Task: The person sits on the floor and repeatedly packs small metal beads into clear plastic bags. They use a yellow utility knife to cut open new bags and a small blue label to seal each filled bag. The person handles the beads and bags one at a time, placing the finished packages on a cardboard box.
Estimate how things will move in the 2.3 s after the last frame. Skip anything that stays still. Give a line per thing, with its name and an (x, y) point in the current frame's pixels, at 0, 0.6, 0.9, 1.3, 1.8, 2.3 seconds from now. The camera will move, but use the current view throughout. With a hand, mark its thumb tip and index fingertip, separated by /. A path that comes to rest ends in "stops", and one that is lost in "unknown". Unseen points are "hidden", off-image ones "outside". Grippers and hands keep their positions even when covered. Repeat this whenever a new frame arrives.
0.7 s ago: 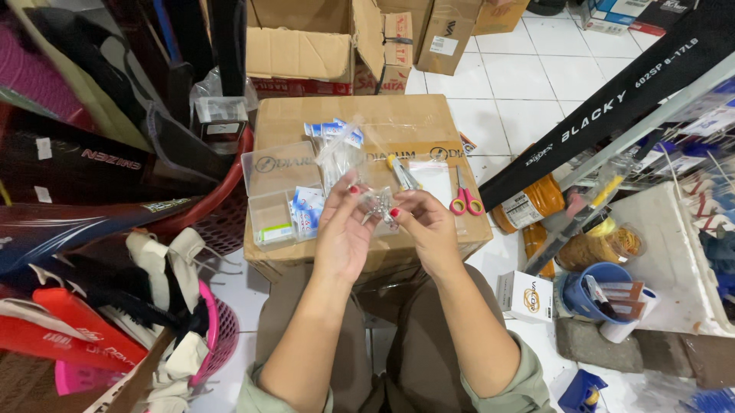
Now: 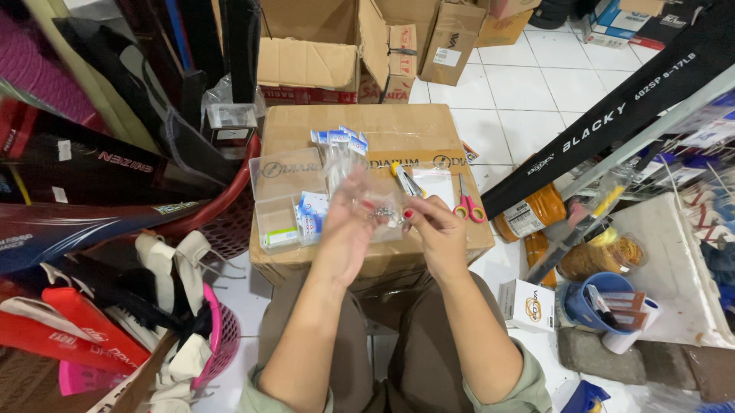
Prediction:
left hand: (374, 203)/(366, 190) (390, 213)/(387, 197) (392, 212)/(381, 200) (349, 193)/(348, 186) (380, 206)/(371, 198) (383, 207)/(371, 193)

